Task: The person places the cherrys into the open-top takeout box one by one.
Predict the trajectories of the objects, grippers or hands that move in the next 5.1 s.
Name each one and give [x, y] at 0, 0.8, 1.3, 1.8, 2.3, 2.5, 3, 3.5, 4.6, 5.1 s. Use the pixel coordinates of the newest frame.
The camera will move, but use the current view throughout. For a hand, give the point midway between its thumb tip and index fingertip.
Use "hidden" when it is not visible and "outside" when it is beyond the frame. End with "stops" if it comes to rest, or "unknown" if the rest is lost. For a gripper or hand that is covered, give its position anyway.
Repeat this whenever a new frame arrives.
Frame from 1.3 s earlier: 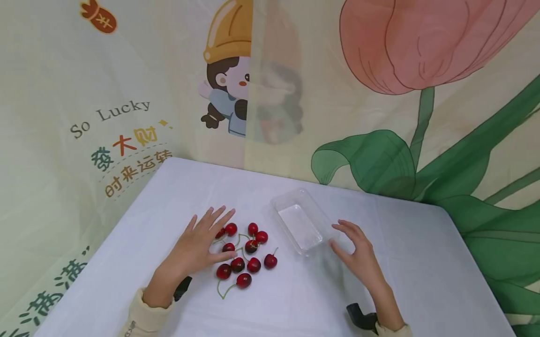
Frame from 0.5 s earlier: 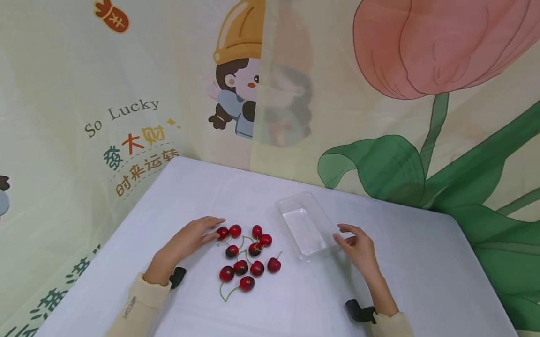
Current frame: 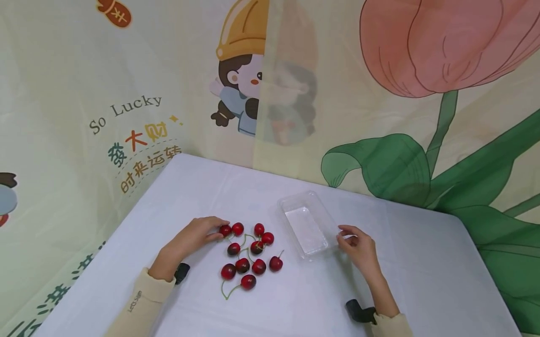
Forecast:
single red cherry: [225, 230] [217, 227] [220, 219] [249, 203] [282, 200] [293, 201] [305, 210] [304, 211] [303, 216] [303, 216]
left hand: [221, 232] [214, 230] [218, 222] [246, 206] [278, 204] [290, 206] [303, 212] [302, 214] [299, 213] [282, 213]

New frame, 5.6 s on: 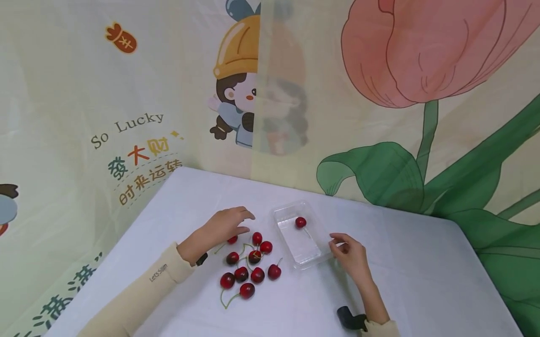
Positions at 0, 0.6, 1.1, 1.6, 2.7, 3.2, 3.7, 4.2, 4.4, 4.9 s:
single red cherry: [232, 239] [231, 237] [232, 230] [258, 213] [307, 232] [304, 234] stops
left hand: [248, 228] [232, 239] [233, 233] [259, 216] [307, 233] [305, 236] [306, 235] [296, 230] [286, 226] [257, 228]

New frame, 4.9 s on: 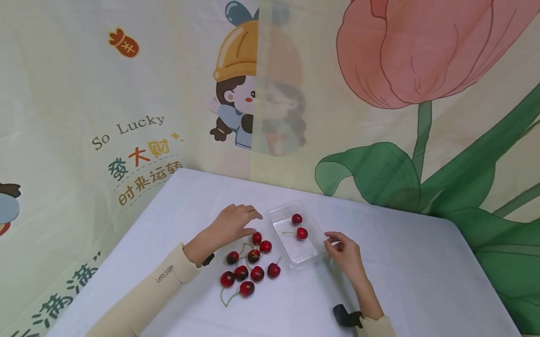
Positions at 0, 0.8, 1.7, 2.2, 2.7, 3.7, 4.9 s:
stem-joined pair of cherries: [233, 257] [233, 256] [231, 252] [228, 248] [220, 243] [242, 222] [284, 222]
left hand: [256, 227] [232, 255] [229, 256] [227, 252] [219, 247] [240, 225] [283, 225]

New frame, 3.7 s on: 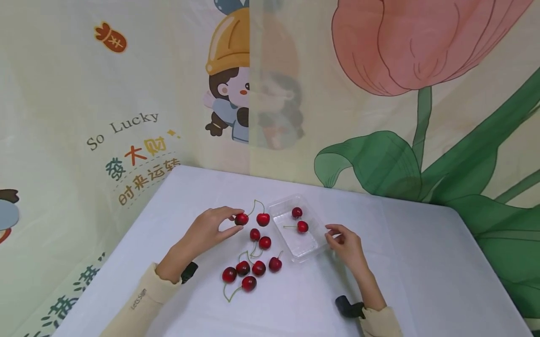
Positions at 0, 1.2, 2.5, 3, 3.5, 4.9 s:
stem-joined pair of cherries: [241, 219] [284, 217] [291, 223] stops
left hand: [240, 222] [283, 220] [290, 225] [289, 226] [278, 224] [252, 239]

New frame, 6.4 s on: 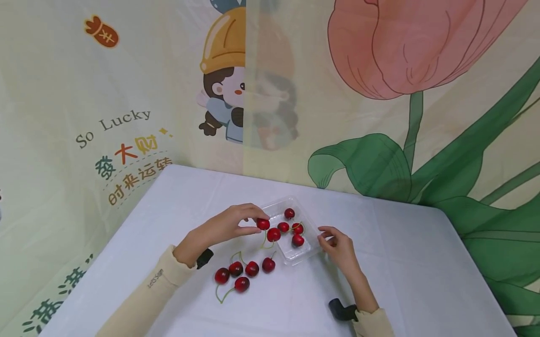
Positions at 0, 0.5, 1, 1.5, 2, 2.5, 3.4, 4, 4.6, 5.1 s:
stem-joined pair of cherries: [263, 224] [278, 218] [283, 230] [285, 234] [288, 238] stops
left hand: [263, 229] [278, 223] [283, 235] [285, 239] [288, 243] [289, 244] [280, 238] [254, 245] [221, 268] [222, 277]

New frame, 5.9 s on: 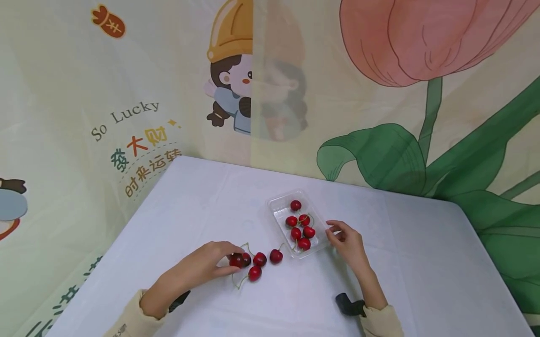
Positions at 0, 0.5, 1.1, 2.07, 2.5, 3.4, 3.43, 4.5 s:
stem-joined pair of cherries: [237, 260] [251, 250] [274, 231] [284, 206] [287, 209] [287, 218] stops
left hand: [238, 265] [252, 255] [275, 234] [286, 209] [288, 213] [290, 220] [290, 220] [259, 232]

